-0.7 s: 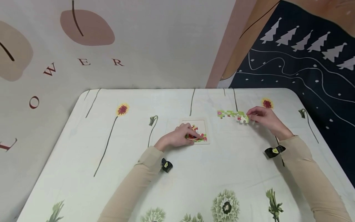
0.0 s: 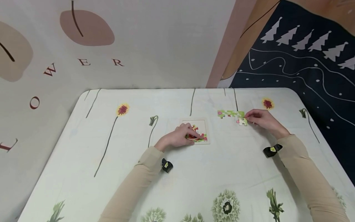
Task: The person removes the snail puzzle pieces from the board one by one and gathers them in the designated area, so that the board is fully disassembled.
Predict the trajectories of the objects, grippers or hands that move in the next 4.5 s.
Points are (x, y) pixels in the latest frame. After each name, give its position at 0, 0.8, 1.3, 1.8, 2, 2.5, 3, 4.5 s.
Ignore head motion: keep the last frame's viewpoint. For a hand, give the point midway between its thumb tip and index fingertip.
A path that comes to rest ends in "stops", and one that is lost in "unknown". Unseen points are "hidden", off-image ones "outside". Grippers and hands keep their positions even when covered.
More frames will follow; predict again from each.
left hand: (194, 141) (194, 142) (194, 142) (192, 142) (190, 141) (182, 139) stops
right hand: (241, 117) (240, 118) (240, 119) (239, 120) (235, 120) (220, 122) (209, 122) (194, 129)

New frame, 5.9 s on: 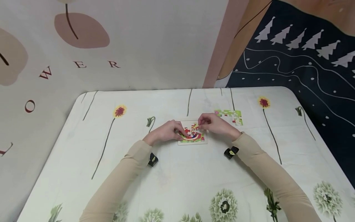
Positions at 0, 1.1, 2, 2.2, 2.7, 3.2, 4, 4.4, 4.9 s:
red, yellow and white puzzle center piece: (195, 128) (210, 129) (221, 126) (224, 125) (228, 123) stops
right hand: (194, 126) (208, 125) (219, 122) (222, 121) (228, 118) stops

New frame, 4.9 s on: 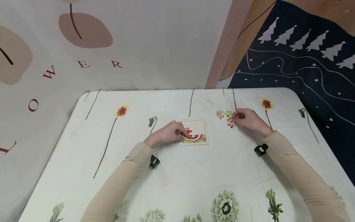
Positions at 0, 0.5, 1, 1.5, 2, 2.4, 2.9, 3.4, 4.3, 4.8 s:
green puzzle edge piece with red shell patch: (188, 131) (188, 131) (188, 131) (188, 131) (188, 131) (188, 131) (186, 132) (186, 131) (191, 129) (199, 127)
right hand: (228, 120) (219, 120) (205, 125) (192, 129) (186, 130) (185, 131) (185, 129) (184, 128) (189, 126) (198, 124)

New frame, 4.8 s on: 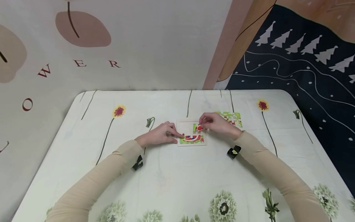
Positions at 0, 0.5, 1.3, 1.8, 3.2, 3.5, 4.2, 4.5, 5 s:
green puzzle edge piece with red shell patch: (197, 128) (208, 124) (218, 121) stops
left hand: (175, 141) (175, 141) (175, 141) (175, 141) (181, 141) (184, 142) stops
right hand: (196, 125) (206, 121) (215, 117) (217, 119) (213, 122) (210, 124) (196, 134) stops

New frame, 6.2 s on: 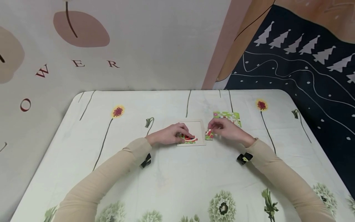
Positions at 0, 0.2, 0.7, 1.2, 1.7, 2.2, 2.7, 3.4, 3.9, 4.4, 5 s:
green puzzle corner piece with red patch and pink flower: (209, 135) (213, 134) (224, 133) (234, 133) (240, 132) stops
left hand: (185, 140) (184, 140) (184, 140) (184, 140) (185, 141) (182, 138) (177, 139) (175, 136) (179, 135) stops
right hand: (206, 130) (210, 130) (220, 128) (230, 128) (234, 128) (233, 127) (230, 126) (221, 128) (212, 129) (196, 134) (190, 138)

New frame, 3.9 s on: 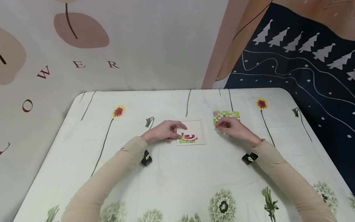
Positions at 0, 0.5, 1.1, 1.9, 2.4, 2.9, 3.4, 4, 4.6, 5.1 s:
puzzle edge piece with purple, red and white stripes: (191, 139) (191, 139) (191, 139) (190, 138) (195, 137) (209, 133) (220, 129) (227, 132) stops
right hand: (212, 128) (196, 133) (190, 137) (190, 136) (194, 133) (207, 130) (219, 127) (226, 128) stops

